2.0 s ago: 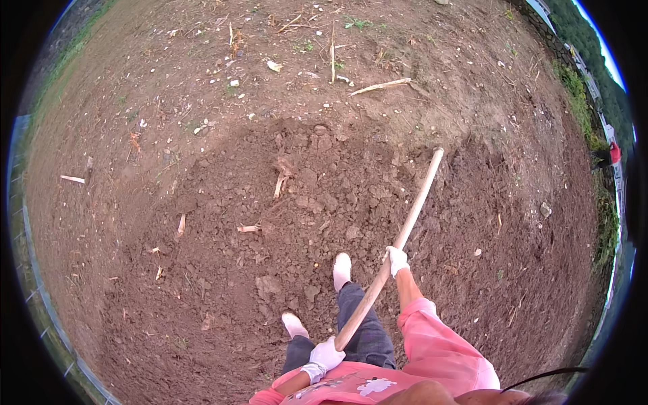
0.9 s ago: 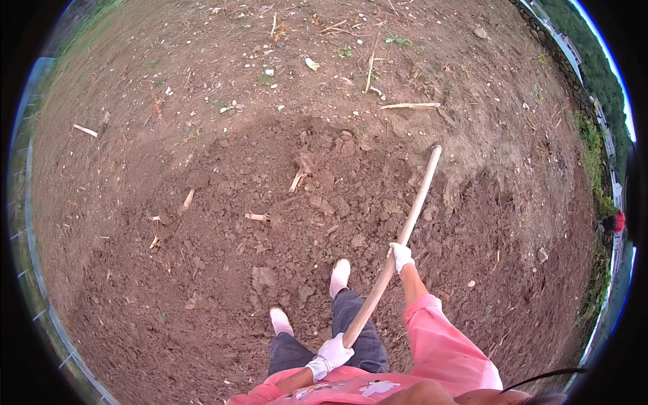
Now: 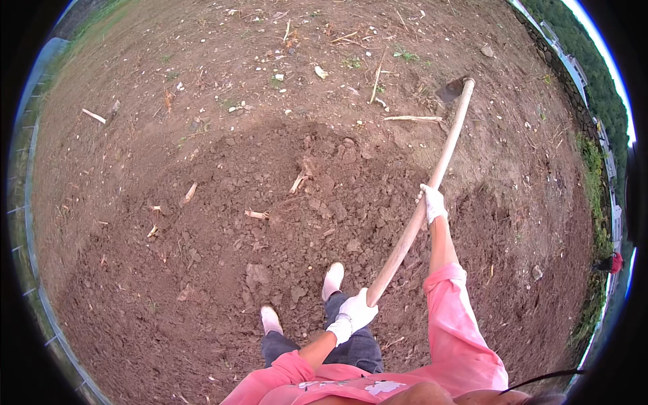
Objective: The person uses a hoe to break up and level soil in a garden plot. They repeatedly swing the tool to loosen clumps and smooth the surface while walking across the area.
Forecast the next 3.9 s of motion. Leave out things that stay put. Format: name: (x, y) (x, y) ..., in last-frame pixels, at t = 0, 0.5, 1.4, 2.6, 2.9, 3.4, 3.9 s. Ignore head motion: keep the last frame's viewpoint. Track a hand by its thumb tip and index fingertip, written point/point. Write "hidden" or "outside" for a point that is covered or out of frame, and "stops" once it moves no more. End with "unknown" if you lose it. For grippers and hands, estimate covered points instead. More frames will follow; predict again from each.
long wooden-handled hoe: (432, 189) (389, 238) (360, 224) (350, 216) (370, 182) (352, 127) (347, 194)
left hand: (377, 306)/(367, 295) (328, 372)/(322, 362) (344, 345)/(335, 338) (348, 352)/(340, 345) (339, 334)/(333, 325) (350, 252)/(340, 245) (349, 336)/(341, 328)
right hand: (421, 186)/(422, 189) (367, 268)/(368, 270) (352, 243)/(354, 246) (345, 256)/(347, 257) (353, 224)/(355, 225) (347, 135)/(349, 138) (342, 240)/(344, 240)

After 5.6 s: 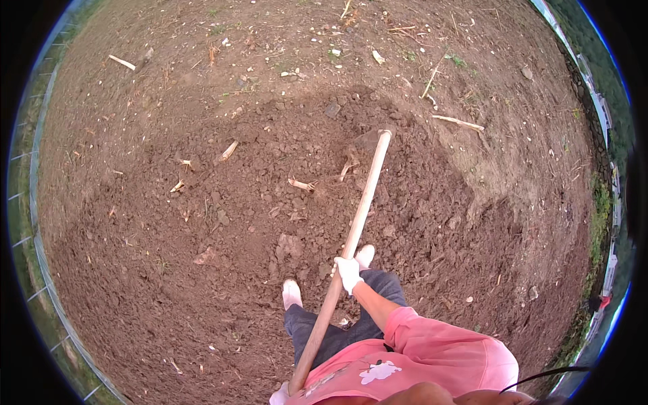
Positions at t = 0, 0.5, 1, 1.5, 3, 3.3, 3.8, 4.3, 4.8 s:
long wooden-handled hoe: (350, 246) (360, 279) (476, 348) (540, 350) (583, 202) (600, 193) (588, 167) (584, 168) (589, 169)
left hand: (297, 392)/(292, 385) (230, 377)/(227, 366) (420, 372)/(437, 363) (593, 331)/(594, 320) (628, 171)/(625, 163) unknown
right hand: (335, 258)/(338, 259) (339, 274)/(337, 276) (392, 338)/(389, 336) (332, 372)/(327, 370) (496, 306)/(494, 307) (488, 315)/(486, 316) (490, 297)/(488, 297) (500, 282)/(497, 284) (498, 277)/(493, 280)

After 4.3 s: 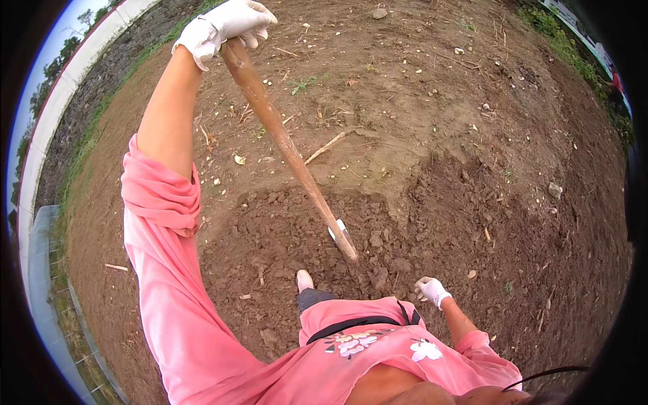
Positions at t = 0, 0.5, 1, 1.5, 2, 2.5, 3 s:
long wooden-handled hoe: (290, 152) (300, 139) (310, 134) (242, 154) (239, 281) (390, 251) (390, 232)
left hand: (270, 18)/(273, 22) (292, 9)/(293, 14) (307, 4)/(309, 10) (212, 50)/(218, 53) (107, 266)/(110, 269) (271, 306)/(275, 307) (313, 296)/(309, 291)
right hand: (418, 284)/(416, 287) (409, 282)/(411, 285) (396, 272)/(400, 272) (333, 228)/(322, 242) (299, 264)/(296, 267) (442, 204)/(442, 208) (425, 194)/(426, 200)

